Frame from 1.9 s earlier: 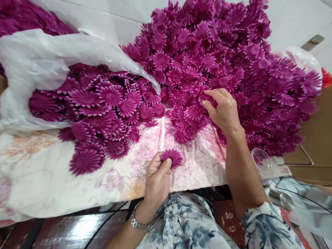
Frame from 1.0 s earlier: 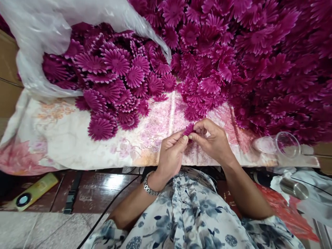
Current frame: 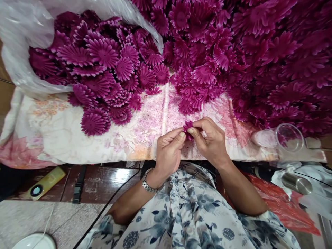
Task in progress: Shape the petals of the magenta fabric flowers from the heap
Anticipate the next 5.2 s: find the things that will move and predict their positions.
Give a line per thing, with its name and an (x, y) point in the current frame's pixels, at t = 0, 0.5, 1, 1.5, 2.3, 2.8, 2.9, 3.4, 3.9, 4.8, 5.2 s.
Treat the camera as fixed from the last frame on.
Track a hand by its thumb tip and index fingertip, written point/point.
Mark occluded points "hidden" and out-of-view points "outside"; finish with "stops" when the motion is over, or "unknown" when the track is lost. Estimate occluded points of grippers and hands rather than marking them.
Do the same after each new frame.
stack of magenta fabric petals: (188, 130) (190, 130) (189, 127) (178, 118) hidden hidden hidden (174, 132) (179, 136) (193, 134) (189, 127)
left hand: (189, 133)/(190, 131) (190, 130)/(191, 134) (189, 128)/(186, 123) (178, 118)/(179, 110) (147, 127)/(154, 98) (118, 109)/(152, 79) (121, 126)/(138, 88) (164, 114)/(177, 117) (175, 120)/(183, 112) (188, 127)/(183, 125) (182, 121)/(186, 121)
right hand: (191, 128)/(192, 132) (199, 127)/(193, 129) (195, 127)/(195, 128) (186, 121)/(177, 103) (121, 164)/(131, 109) (123, 194)/(143, 120) (114, 202)/(131, 120) (188, 123)/(178, 114) (186, 133)/(185, 122) (213, 141)/(209, 137) (264, 143)/(274, 134)

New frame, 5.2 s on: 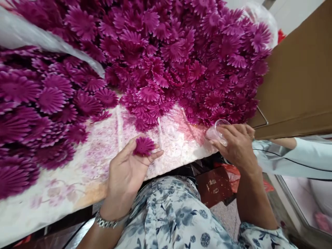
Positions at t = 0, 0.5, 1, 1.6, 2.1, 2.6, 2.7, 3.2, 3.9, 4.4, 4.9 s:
stack of magenta fabric petals: (145, 146) (148, 144) (148, 150) (133, 150) (129, 157) (132, 142) (137, 146) (157, 143) (153, 146) (149, 151) (146, 152)
left hand: (137, 142)/(139, 142) (149, 146)/(145, 138) (149, 150)/(146, 139) (130, 149)/(127, 136) (126, 154)/(123, 142) (130, 144)/(130, 131) (136, 142)/(134, 131) (162, 145)/(154, 129) (154, 148)/(150, 145) (150, 153)/(150, 144) (143, 152)/(141, 145)
right hand: (212, 139)/(216, 130) (212, 138)/(218, 136) (156, 170)/(148, 155) (152, 164)/(145, 156) (137, 144)/(134, 143) (127, 182)/(125, 152) (147, 167)/(141, 149) (161, 145)/(161, 142) (156, 150)/(156, 146) (154, 146)/(154, 150) (163, 139)/(159, 143)

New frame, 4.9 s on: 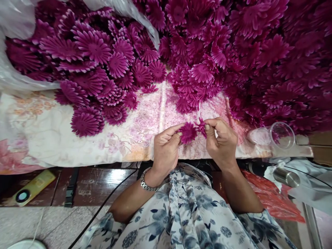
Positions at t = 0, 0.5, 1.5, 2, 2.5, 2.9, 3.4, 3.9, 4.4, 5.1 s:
stack of magenta fabric petals: (188, 132) (191, 133) (181, 129) (182, 130) (173, 128) (173, 125) (182, 127) (185, 129) stops
magenta fabric flower layer: hidden hidden (207, 124) (199, 127) (210, 98) (200, 73) stops
small magenta fabric petal piece: hidden hidden hidden hidden hidden hidden hidden hidden (206, 118) (212, 106)
left hand: (187, 132)/(185, 124) (190, 128)/(191, 129) (187, 129)/(181, 129) (188, 128)/(182, 128) (182, 125)/(176, 128) (176, 125)/(175, 124) (191, 131)/(187, 126) (186, 134)/(186, 130) (185, 131)/(183, 129) (185, 131)/(185, 133)
right hand: (208, 125)/(203, 127) (202, 125)/(198, 128) (209, 120)/(208, 122) (205, 124)/(200, 123) (216, 96)/(211, 89) (229, 60)/(232, 31) (189, 129)/(190, 126) (184, 132)/(189, 130) (210, 117)/(206, 116) (211, 116)/(208, 117)

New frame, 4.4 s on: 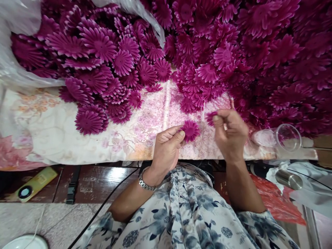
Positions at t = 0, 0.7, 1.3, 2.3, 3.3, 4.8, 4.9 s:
small magenta fabric petal piece: (212, 118) (219, 106) stops
left hand: (191, 131)/(188, 129) (192, 131)/(191, 133) (193, 132)/(191, 131) (189, 134)/(192, 133) (187, 130)/(180, 128) (194, 135)/(190, 138) (191, 134)/(187, 137)
right hand: (215, 118)/(211, 116) (217, 117)/(213, 117) (194, 130)/(195, 132) (193, 137)/(197, 132) (215, 122)/(214, 129) (198, 130)/(205, 143) (202, 128)/(209, 142)

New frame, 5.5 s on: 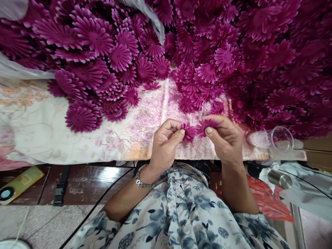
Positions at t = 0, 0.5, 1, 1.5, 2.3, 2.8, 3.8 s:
stack of magenta fabric petals: (188, 132) (184, 132) (194, 129) (191, 135) (185, 133) (188, 134) (209, 126)
left hand: (187, 130)/(182, 131) (182, 129)/(182, 124) (187, 129)/(188, 124) (195, 137)/(191, 131) (191, 132)/(184, 138) (196, 129)/(187, 135) (203, 124)/(203, 112)
right hand: (206, 128)/(204, 120) (208, 126)/(208, 128) (190, 132)/(191, 125) (185, 143)/(190, 124) (195, 137)/(194, 136) (217, 126)/(215, 127) (216, 119)/(216, 107)

